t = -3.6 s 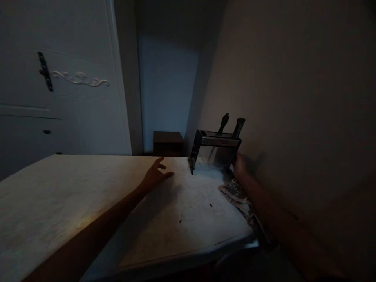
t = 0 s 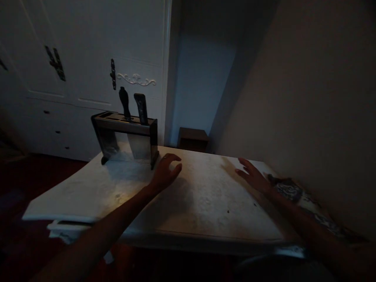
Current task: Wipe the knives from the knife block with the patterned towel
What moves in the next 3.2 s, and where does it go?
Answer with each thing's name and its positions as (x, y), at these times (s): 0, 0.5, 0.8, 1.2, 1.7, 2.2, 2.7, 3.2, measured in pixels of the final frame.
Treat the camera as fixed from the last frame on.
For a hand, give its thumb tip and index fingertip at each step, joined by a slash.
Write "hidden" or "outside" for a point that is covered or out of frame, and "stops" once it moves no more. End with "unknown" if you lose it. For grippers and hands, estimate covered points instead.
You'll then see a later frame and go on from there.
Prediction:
brown patterned towel: (300, 200) (295, 208) (286, 203) (222, 192) (173, 175) (169, 174) (193, 168) (214, 182)
left hand: (179, 165)/(180, 162) (198, 165)/(196, 169) (198, 166)/(196, 168) (213, 172)/(203, 181) (223, 220)/(223, 215) (222, 206)/(217, 205) (207, 170)/(210, 171) (197, 167)/(199, 165)
right hand: (236, 169)/(237, 160) (280, 189)/(283, 180) (268, 184)/(274, 180) (205, 166)/(211, 163) (168, 153)/(176, 153) (178, 162)/(179, 155) (194, 164)/(193, 157) (210, 165)/(207, 157)

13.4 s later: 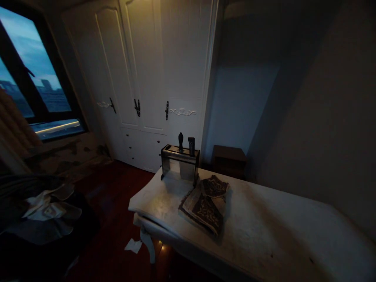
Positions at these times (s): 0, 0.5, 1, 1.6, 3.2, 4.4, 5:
cleaver with black handle: (189, 161) (189, 161) (189, 161) (195, 167) (270, 191) (246, 185) (245, 180)
brown patterned towel: (207, 203) (205, 202) (222, 205) (241, 208) (243, 205) (263, 210) (249, 206)

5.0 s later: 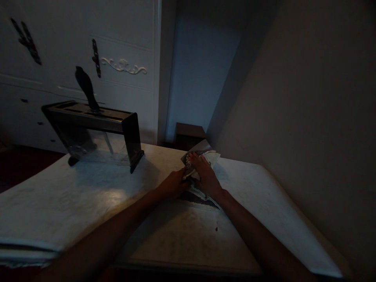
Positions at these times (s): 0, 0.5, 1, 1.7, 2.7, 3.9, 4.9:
cleaver with black handle: (196, 153) (196, 165) (194, 161) (196, 169) (204, 168) (195, 155) (201, 161)
brown patterned towel: (201, 182) (204, 185) (210, 181) (205, 188) (214, 183) (207, 184) (205, 194)
left hand: (188, 183)/(191, 173) (191, 186)/(193, 176) (190, 181)/(190, 178) (193, 190)/(196, 178) (193, 188)/(196, 181) (194, 174)/(189, 175) (187, 177)/(187, 181)
right hand: (190, 176)/(187, 158) (206, 161)/(210, 148) (225, 158)/(225, 155) (210, 162)/(214, 145) (240, 153)/(234, 155) (222, 158)/(215, 159) (214, 163)/(224, 159)

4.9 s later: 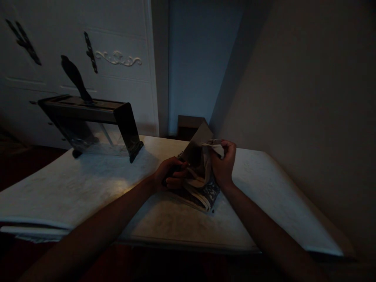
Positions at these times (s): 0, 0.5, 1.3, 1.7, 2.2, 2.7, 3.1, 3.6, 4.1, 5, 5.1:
cleaver with black handle: (194, 146) (206, 145) (200, 150) (200, 151) (194, 144) (192, 140) (180, 132) (196, 130) (207, 135) (224, 133) (225, 132)
brown patterned towel: (201, 179) (198, 183) (200, 179) (200, 178) (198, 179) (201, 182) (198, 175) (182, 178) (180, 179) (185, 175) (185, 176)
left hand: (181, 163)/(182, 167) (184, 168)/(181, 172) (185, 172)/(181, 173) (188, 169)/(177, 176) (184, 156)/(184, 168) (178, 148)/(186, 167) (173, 144)/(183, 160) (190, 162)/(188, 157) (190, 168)/(190, 160) (190, 170)/(192, 165) (191, 170)/(189, 164)
right hand: (209, 149)/(220, 145) (195, 163)/(194, 155) unknown

